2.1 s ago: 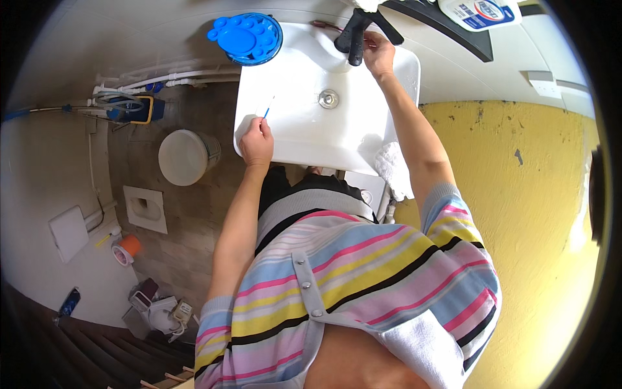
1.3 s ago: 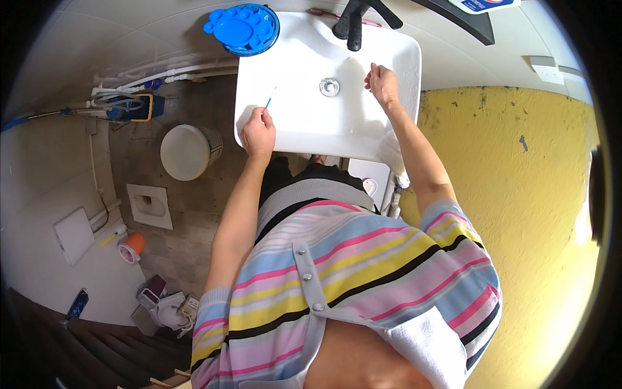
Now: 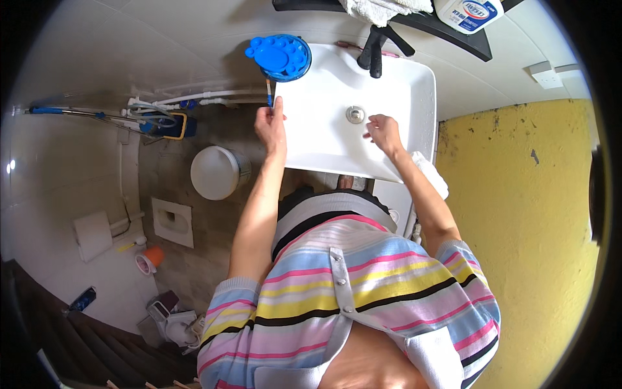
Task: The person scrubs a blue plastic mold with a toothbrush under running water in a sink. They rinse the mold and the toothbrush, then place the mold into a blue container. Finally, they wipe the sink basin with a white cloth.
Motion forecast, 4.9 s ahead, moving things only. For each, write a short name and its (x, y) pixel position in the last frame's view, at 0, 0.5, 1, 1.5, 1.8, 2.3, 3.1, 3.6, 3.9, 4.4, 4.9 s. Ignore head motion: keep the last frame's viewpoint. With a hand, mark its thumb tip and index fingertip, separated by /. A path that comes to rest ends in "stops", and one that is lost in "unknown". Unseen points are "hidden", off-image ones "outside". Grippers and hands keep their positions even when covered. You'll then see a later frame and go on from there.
stack of blue plastic palettes and bowl: (281, 57) (278, 58) (309, 81) (335, 102) (330, 92) (340, 84) (322, 112) (255, 109) (253, 117) (255, 118) (276, 107)
thin blue-handled brush: (269, 94) (283, 95) (301, 96) (322, 98) (311, 69) hidden hidden hidden hidden hidden hidden
left hand: (278, 100)/(277, 112) (272, 60)/(263, 72) (303, 91)/(290, 82) (313, 110)/(316, 100) (319, 105)/(314, 85) (320, 84)/(319, 72) (311, 123)/(299, 112) (258, 119)/(245, 113) (256, 126)/(242, 122) (259, 129)/(243, 122) (275, 120)/(260, 107)
right hand: (374, 119)/(373, 112) (380, 149)/(376, 146) (353, 140)/(369, 120) (338, 115)/(350, 78) (341, 114)/(350, 86) (355, 88)/(367, 80) (340, 123)/(350, 109) (414, 60)/(402, 51) (370, 103)/(361, 98) (352, 114)/(346, 109) (369, 102)/(360, 93)

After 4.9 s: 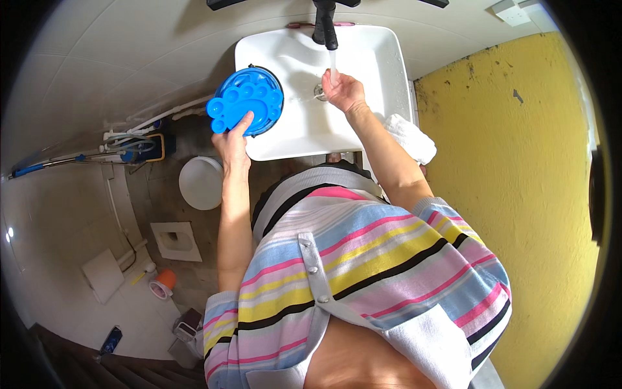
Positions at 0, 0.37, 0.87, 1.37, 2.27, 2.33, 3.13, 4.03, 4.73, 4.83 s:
left hand: (251, 114)/(232, 105) (252, 117)/(236, 109) (251, 117)/(238, 112) (252, 116)/(237, 112) (249, 116)/(235, 114) (249, 117)/(235, 115) (248, 121)/(234, 120) (250, 117)/(237, 116) (256, 113)/(243, 106) (261, 113)/(250, 106)
right hand: (341, 77)/(330, 70) (339, 78)/(338, 78) (322, 81)/(320, 74) (325, 75)/(321, 71) (332, 65)/(324, 60) (319, 72)/(310, 71) (338, 96)/(332, 92) (335, 111)/(322, 93) (360, 41)/(361, 5) (365, 51)/(358, 16)

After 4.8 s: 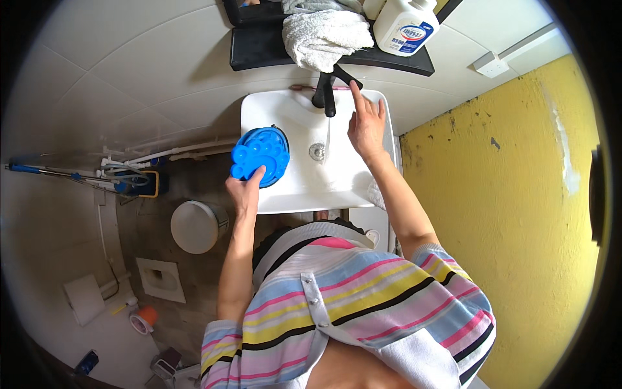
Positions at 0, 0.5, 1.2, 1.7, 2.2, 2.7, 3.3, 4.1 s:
stack of blue plastic palettes and bowl: (260, 157) (267, 157) (257, 167) (274, 147) (271, 161) (310, 184) (347, 152) (251, 154)
large white towel: (326, 38) (326, 38) (278, 133) (259, 175) (253, 189) (284, 204) (329, 170) (248, 180)
small white cloth: (375, 194) (375, 194) (375, 194) (375, 194) (402, 187) (292, 146) hidden hidden
left hand: (263, 168)/(252, 160) (269, 166)/(259, 158) (258, 166)/(250, 153) (267, 172)/(259, 157) (248, 177)/(254, 169) (280, 197)/(289, 182) (327, 163)/(335, 157) (239, 184)/(245, 171)
right hand: (358, 115)/(355, 83) (347, 91)/(358, 60) (286, 135)/(293, 99) (291, 201)/(275, 164) (401, 198)/(404, 178) (322, 197)/(311, 173) (328, 133)/(312, 142) (341, 122)/(337, 122)

